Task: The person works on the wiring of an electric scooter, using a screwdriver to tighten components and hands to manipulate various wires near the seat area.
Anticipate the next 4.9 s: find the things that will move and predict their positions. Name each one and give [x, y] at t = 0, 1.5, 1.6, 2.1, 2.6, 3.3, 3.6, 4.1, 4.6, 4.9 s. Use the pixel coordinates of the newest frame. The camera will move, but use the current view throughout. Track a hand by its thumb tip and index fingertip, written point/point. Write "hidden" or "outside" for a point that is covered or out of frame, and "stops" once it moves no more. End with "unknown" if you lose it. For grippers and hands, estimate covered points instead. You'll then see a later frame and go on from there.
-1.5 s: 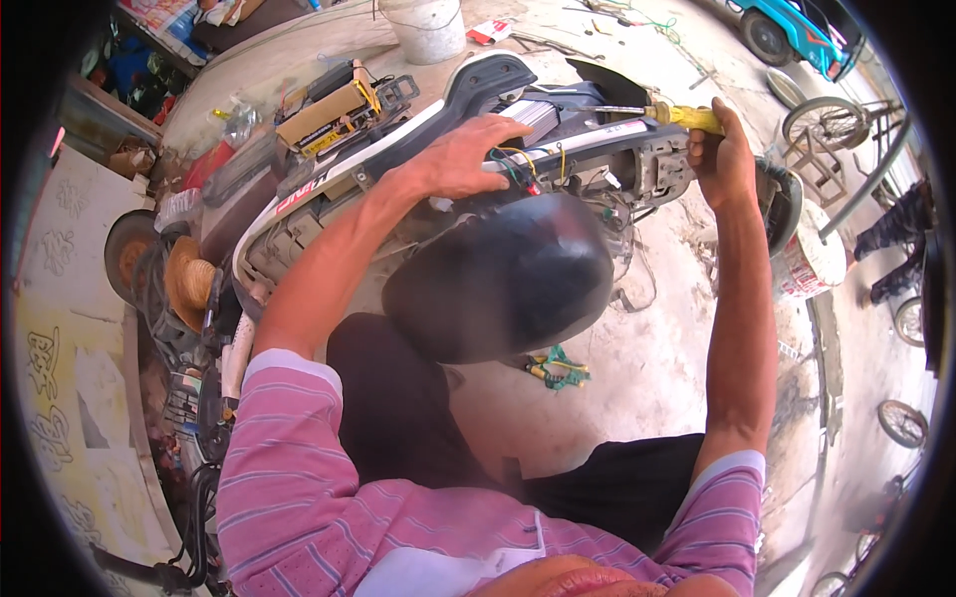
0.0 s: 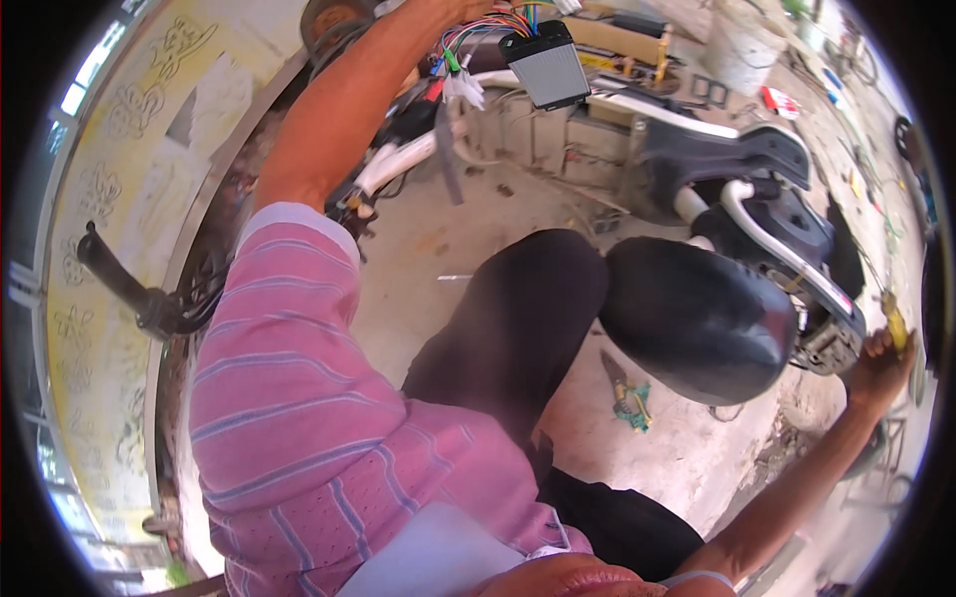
yellow-handled screwdriver: [893, 318] [832, 329] [808, 337] [779, 313] [770, 294] [768, 305] [773, 308] [783, 337] stops
silver controller box with colored wires: [545, 66] [443, 49] [447, 42] [445, 53] [447, 39] [439, 82] [446, 84] [453, 70] [463, 24] [466, 36]
left hand: outside outside outside/[421, 5] [420, 6]/[419, 14] [474, 43]/[469, 46] [489, 75]/[483, 83] [484, 68]/[468, 68] [458, 54]/[458, 61] [474, 25]/[469, 22] [479, 46]/[470, 46]
right hand: [908, 333]/[894, 328] [842, 319]/[840, 317] [852, 338]/[830, 325] [827, 301]/[810, 313] [817, 280]/[800, 298] [812, 286]/[798, 313] [816, 282]/[801, 310] [796, 337]/[809, 338] [817, 311]/[807, 332] [820, 315]/[814, 332]

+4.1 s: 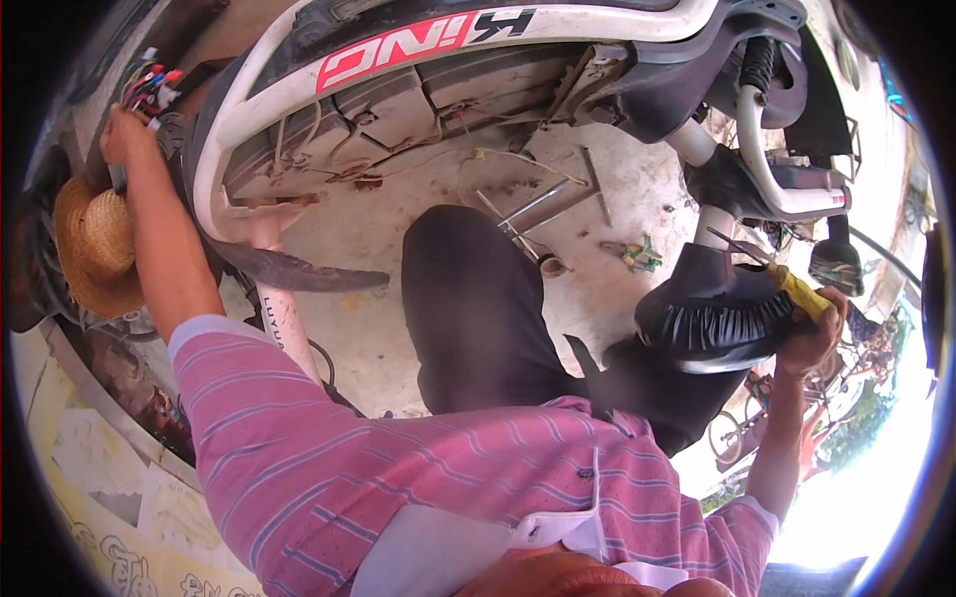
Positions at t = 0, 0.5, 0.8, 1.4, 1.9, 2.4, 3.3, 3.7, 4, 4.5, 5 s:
yellow-handled screwdriver: [795, 288] [792, 282] [795, 285] [801, 291] [834, 282] [828, 328] [734, 290] hidden hidden hidden [716, 283]
silver controller box with colored wires: [131, 127] hidden [99, 82] [838, 342] stops
small black part: hidden hidden hidden hidden hidden hidden [693, 228] [674, 214] [667, 212] [659, 235] hidden
right hand: [807, 299]/[816, 301] [828, 305]/[815, 286] [829, 310]/[820, 287] [841, 320]/[822, 293] [862, 307]/[844, 281] [869, 341]/[854, 318] [718, 249]/[711, 242] [667, 215]/[661, 200] [660, 207]/[658, 199] [649, 229]/[651, 223] [734, 237]/[749, 224]

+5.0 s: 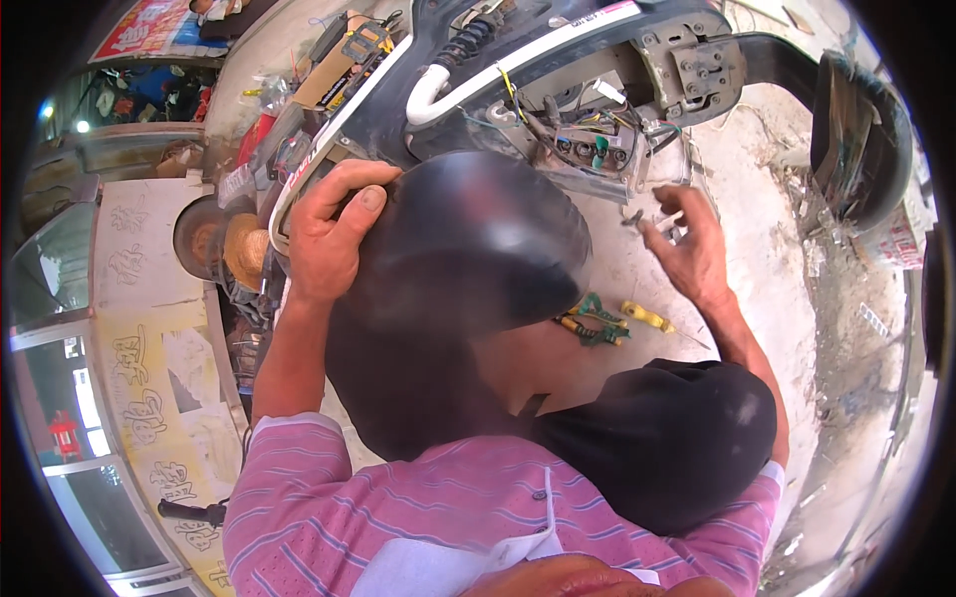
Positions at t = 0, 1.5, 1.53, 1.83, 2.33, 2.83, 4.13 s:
yellow-handled screwdriver: [645, 315] [661, 265] [660, 265] [654, 286] [638, 299] [634, 296] [651, 300]
left hand: [378, 192]/[392, 175] [381, 212]/[392, 181] [380, 212]/[392, 181] [384, 212]/[392, 178] [405, 183]/[405, 151] [515, 82]/[517, 59] [494, 99]/[494, 87]
right hand: [647, 230]/[659, 198] [661, 275]/[662, 255] [661, 274]/[662, 255] [652, 288]/[654, 270] [633, 301]/[641, 286] [634, 300]/[639, 286] [652, 284]/[667, 273]

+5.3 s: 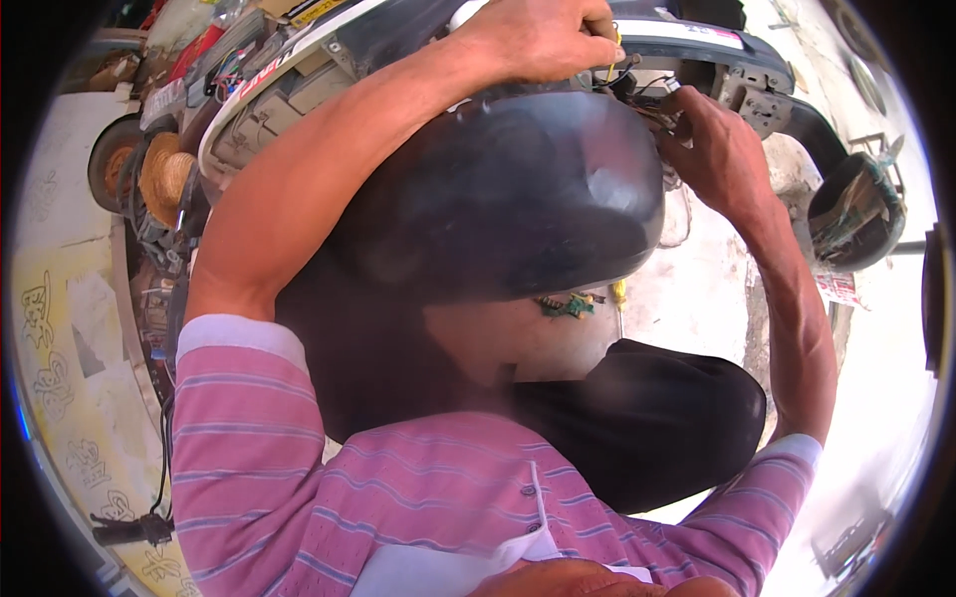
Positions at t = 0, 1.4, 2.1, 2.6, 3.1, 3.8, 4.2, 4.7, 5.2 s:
yellow-handled screwdriver: [620, 294] [617, 274] [825, 211] [807, 85] [800, 84] [778, 69] [778, 75] [793, 93] [812, 116]
left hand: [616, 45]/[600, 43] [600, 73]/[592, 63] [596, 72]/[584, 60] [592, 67]/[585, 55] [599, 67]/[591, 58] stops
right hand: [675, 137]/[676, 124] [604, 281]/[622, 261] [824, 209]/[849, 165] [755, 114]/[800, 37] [738, 107]/[761, 33] [704, 90]/[728, 11] [701, 80]/[720, 14] [700, 80]/[730, 14] [723, 85]/[715, 13]

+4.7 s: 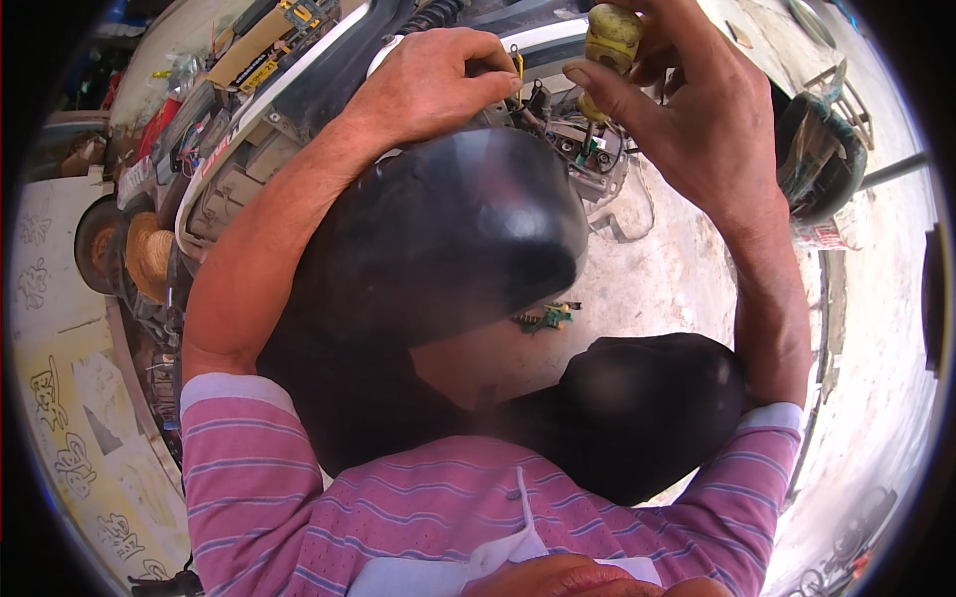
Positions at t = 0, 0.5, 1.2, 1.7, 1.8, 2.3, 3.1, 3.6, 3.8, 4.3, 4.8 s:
yellow-handled screwdriver: [605, 63] [607, 68] [614, 76] [616, 78] [620, 74] [635, 79] [661, 92] [679, 100] [672, 105] [665, 102] [664, 100]
left hand: [509, 79]/[498, 73] [510, 80]/[499, 75] [506, 80]/[496, 73] [508, 82]/[497, 75] [507, 83]/[497, 76] [508, 84]/[498, 75] [582, 111]/[587, 99] [579, 135]/[604, 124] [595, 133]/[626, 128] [590, 135]/[615, 121] [593, 128]/[603, 122]
right hand: [594, 71]/outside [615, 69]/outside [626, 68]/[618, 6] [637, 70]/[630, 12] [641, 66]/[634, 11] [645, 60]/[653, 2] [661, 95]/[679, 29] [695, 98]/[704, 40] [693, 124]/[688, 51] [674, 100]/[675, 38] [684, 100]/[679, 35]

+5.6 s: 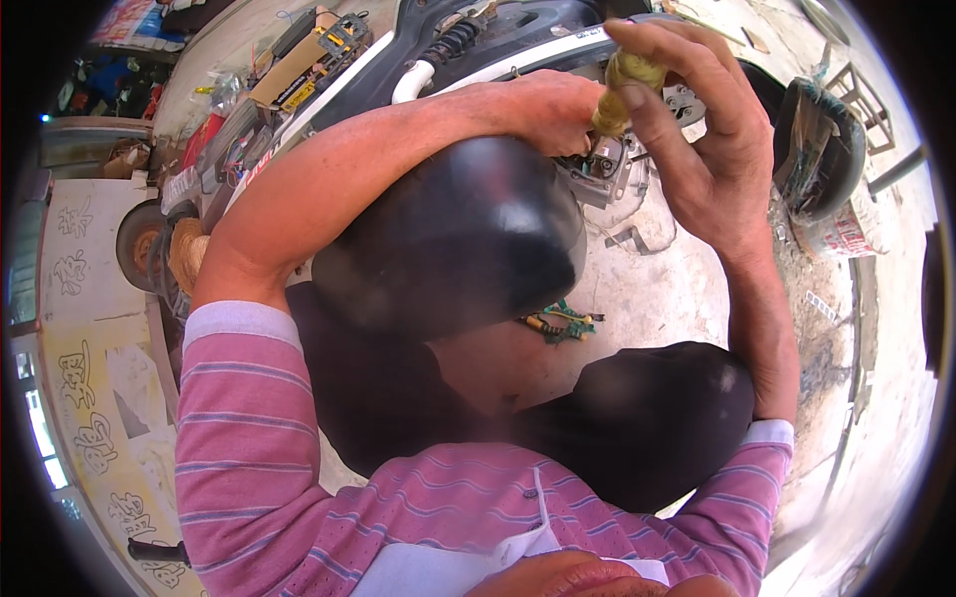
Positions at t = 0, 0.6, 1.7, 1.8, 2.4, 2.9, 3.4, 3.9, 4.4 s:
yellow-handled screwdriver: [623, 93] [619, 89] [623, 89] [618, 89] [636, 93] [770, 140] [782, 151] stops
left hand: [593, 138]/[613, 134] [592, 139]/[600, 131] [588, 142]/[605, 132] [587, 141]/[606, 132] [585, 140]/[608, 131] [581, 152]/[596, 148] [583, 158]/[588, 146] stops
right hand: [632, 88]/[611, 27] [632, 83]/[620, 15] [635, 90]/[609, 27] [634, 81]/[603, 22] [657, 95]/[622, 32] [813, 129]/[785, 54] [817, 128]/[795, 59] [813, 130]/[792, 63] [815, 131]/[784, 66]

